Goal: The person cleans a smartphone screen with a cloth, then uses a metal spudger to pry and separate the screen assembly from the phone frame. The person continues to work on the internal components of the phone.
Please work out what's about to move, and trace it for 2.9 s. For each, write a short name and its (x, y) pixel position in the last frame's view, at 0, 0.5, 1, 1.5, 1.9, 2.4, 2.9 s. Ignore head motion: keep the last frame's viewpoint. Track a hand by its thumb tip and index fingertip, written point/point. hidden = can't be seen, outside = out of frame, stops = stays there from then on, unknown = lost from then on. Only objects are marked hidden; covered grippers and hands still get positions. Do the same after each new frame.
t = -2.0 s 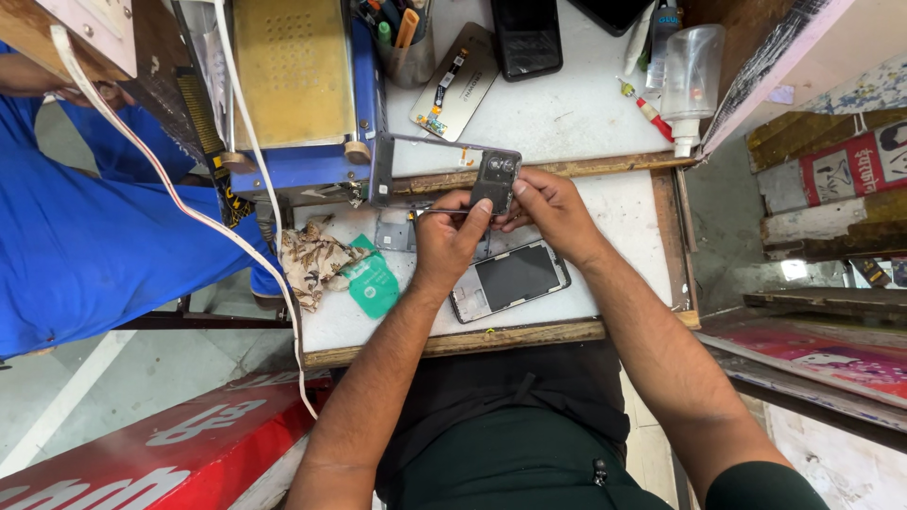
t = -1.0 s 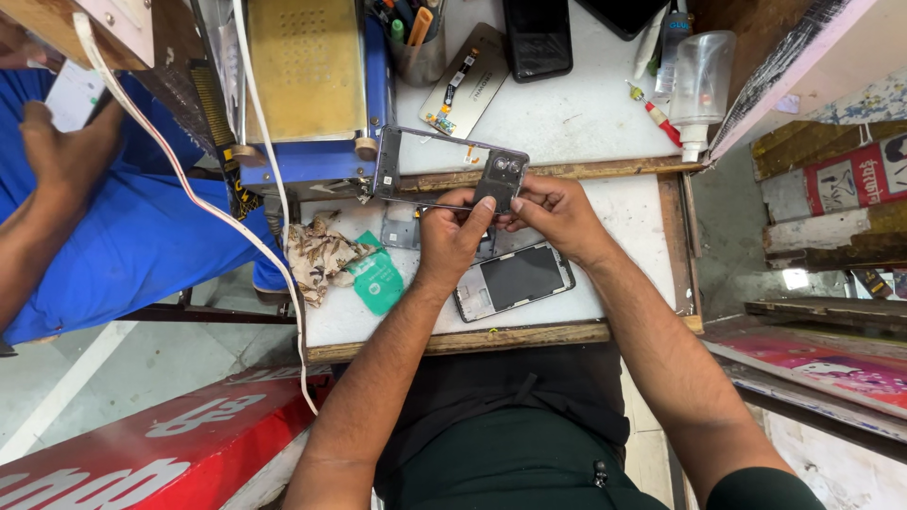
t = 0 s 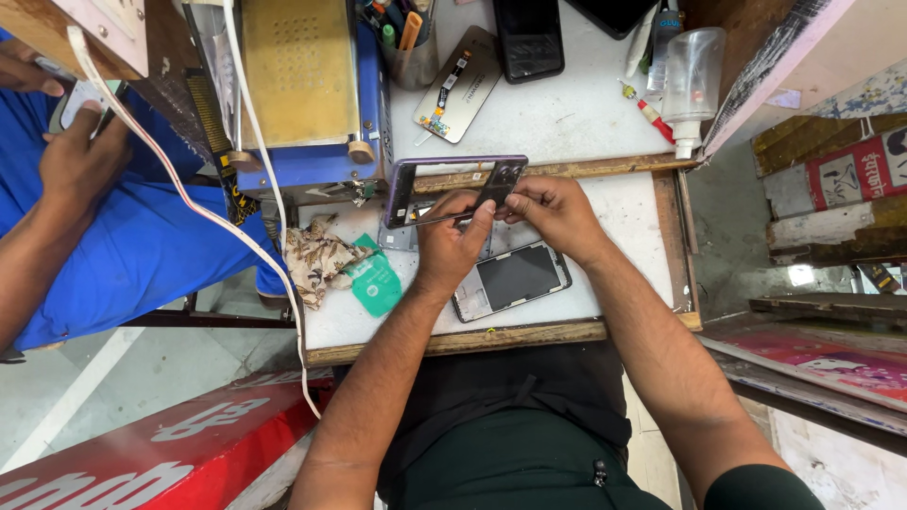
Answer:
purple phone frame with black camera cover: (452, 191) (443, 183) (442, 188) (434, 182) (431, 176) (455, 200) (442, 194)
right hand: (510, 198)/(499, 196) (513, 184)/(503, 200) (516, 188)/(507, 206) (509, 197)/(499, 203) (501, 203)/(491, 200) (505, 204)/(502, 204) (532, 187)/(526, 195)

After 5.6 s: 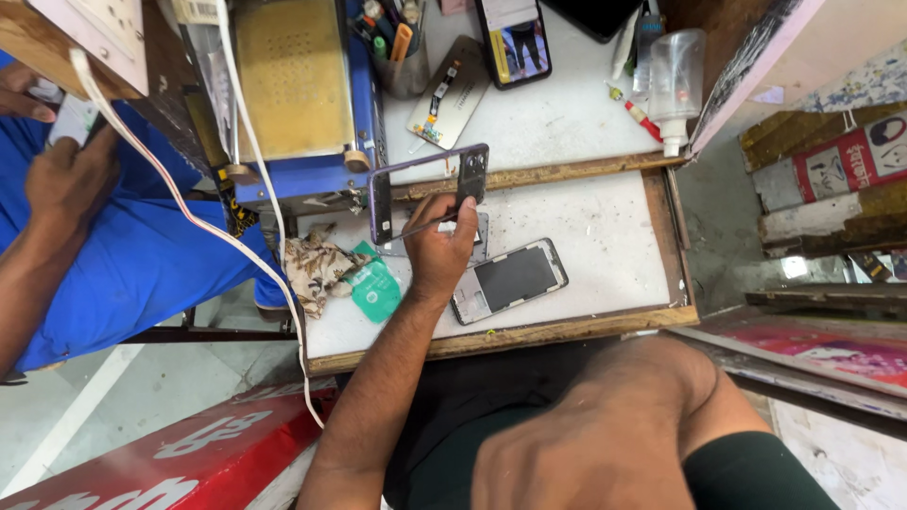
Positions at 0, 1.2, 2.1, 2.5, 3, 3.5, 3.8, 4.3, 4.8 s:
purple phone frame with black camera cover: (427, 194) (424, 194) (444, 193) (442, 192) (441, 192) (450, 193) (441, 190) (443, 193) (441, 205)
left hand: (469, 202)/(464, 203) (467, 203)/(477, 208) (480, 208)/(482, 211) (480, 210)/(482, 211) (481, 210)/(483, 212) (487, 212)/(488, 215) (481, 209)/(483, 215) stops
right hand: outside (502, 197)/(486, 189) (504, 217)/(501, 218) (508, 214)/(499, 216) (510, 215)/(500, 217) (503, 222)/(504, 221) (512, 214)/(501, 218) (503, 216)/(501, 215) (504, 205)/(494, 208)

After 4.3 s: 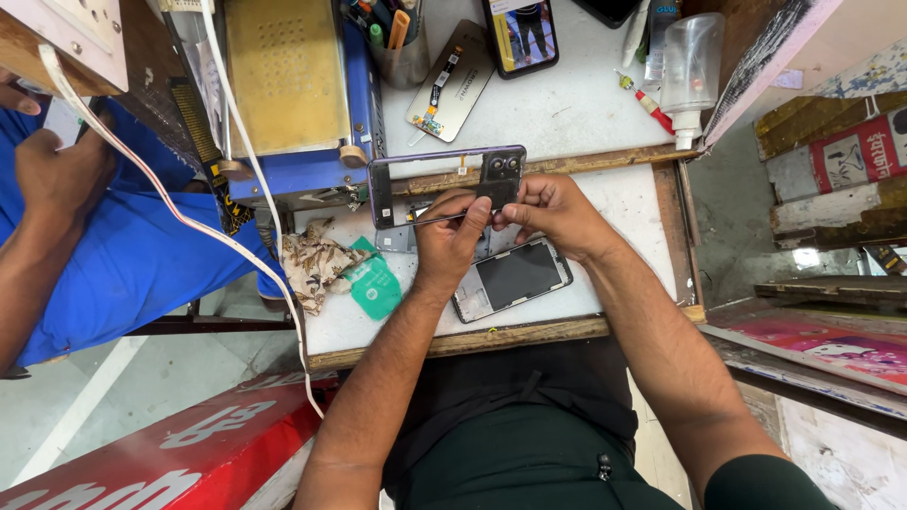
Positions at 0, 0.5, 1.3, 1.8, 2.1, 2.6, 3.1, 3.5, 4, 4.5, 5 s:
purple phone frame with black camera cover: (445, 186) (443, 199) (414, 180) (450, 172) (441, 182) (437, 180) (439, 179) (453, 198) stops
left hand: (486, 204)/(489, 206) (483, 205)/(485, 201) (463, 194)/(471, 197) (472, 196)/(482, 187) (484, 201)/(491, 195) (484, 204)/(491, 199) (487, 205)/(493, 202) (494, 210)/(492, 203) stops
right hand: (506, 210)/(504, 209) (508, 199)/(497, 201) (527, 183)/(529, 187) (520, 182)/(508, 186) (502, 199)/(498, 192) (508, 209)/(498, 186) (507, 216)/(501, 187) (512, 208)/(508, 160) (516, 202)/(509, 159) stops

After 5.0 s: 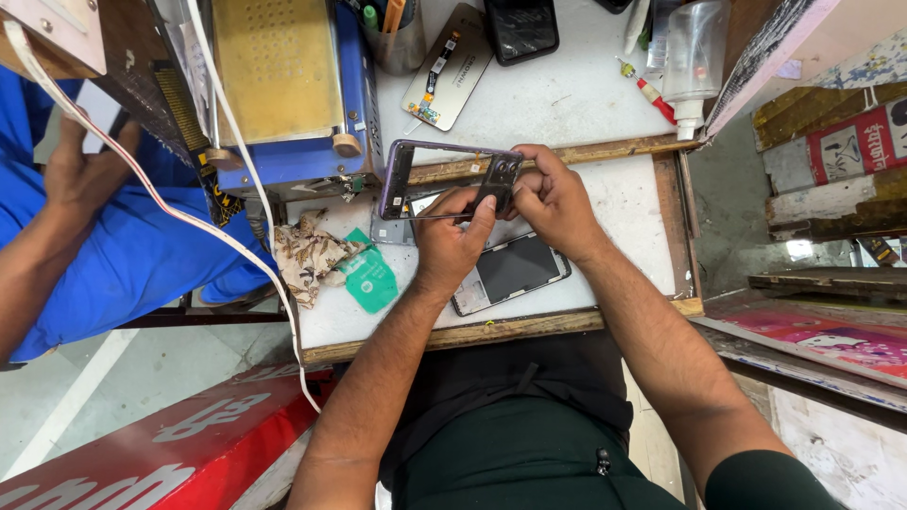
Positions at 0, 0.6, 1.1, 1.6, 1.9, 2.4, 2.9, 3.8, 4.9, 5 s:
purple phone frame with black camera cover: (448, 181) (448, 178) (445, 177) (446, 177) (436, 165) (440, 167) stops

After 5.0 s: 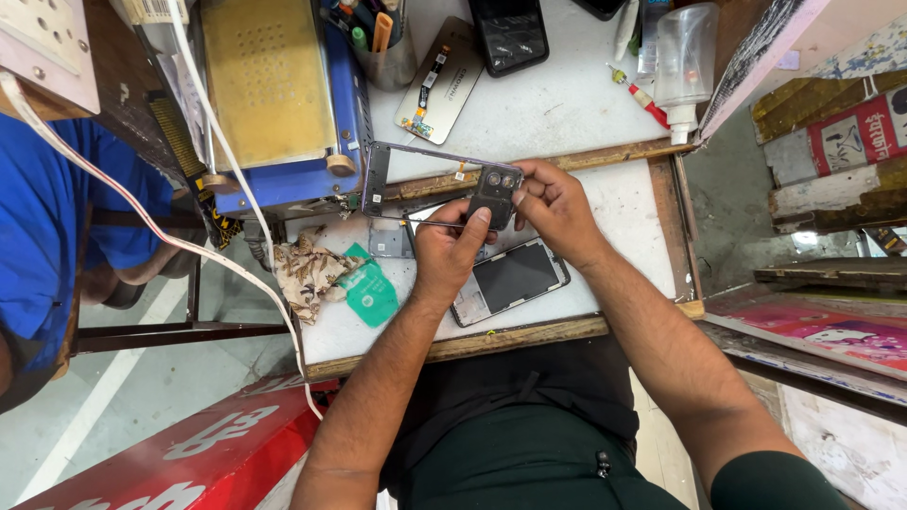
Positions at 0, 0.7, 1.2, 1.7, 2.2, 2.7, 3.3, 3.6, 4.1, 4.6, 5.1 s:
purple phone frame with black camera cover: (439, 184) (449, 192) (448, 193) (451, 194) (448, 190) (445, 188) (430, 180) (433, 180) (443, 178) (462, 153) (486, 161)
left hand: (487, 214)/(494, 212) (493, 216)/(494, 211) (491, 215)/(490, 208) (495, 216)/(495, 209) (495, 214)/(495, 209) (492, 213)/(493, 207) (477, 204)/(485, 202) (478, 203)/(485, 201) (489, 216)/(488, 217) (483, 205)/(456, 166) (495, 214)/(475, 168)
right hand: (520, 189)/(504, 178) (528, 179)/(508, 177) (524, 188)/(506, 177) (528, 181)/(508, 176) (527, 186)/(507, 172) (522, 189)/(504, 165) (516, 182)/(503, 173) (503, 201)/(494, 195) (520, 182)/(509, 172) (505, 198)/(497, 179) (520, 183)/(514, 188)

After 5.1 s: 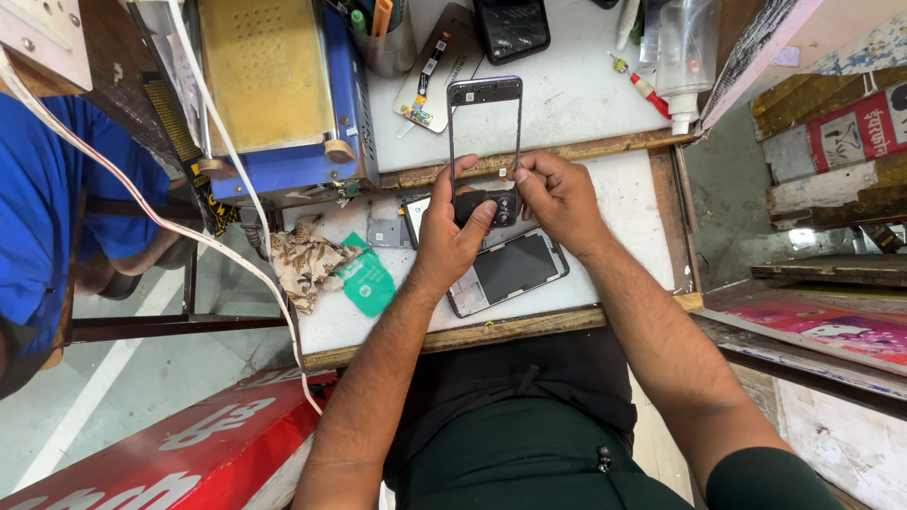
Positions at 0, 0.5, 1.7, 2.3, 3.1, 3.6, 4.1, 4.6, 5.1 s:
right hand: (519, 174)/(513, 179) (518, 188)/(513, 178) (526, 183)/(524, 171) (526, 177)/(521, 170) (519, 198)/(516, 168) (519, 187)/(507, 171) (509, 194)/(504, 174) (513, 189)/(505, 175) (518, 182)/(509, 178)

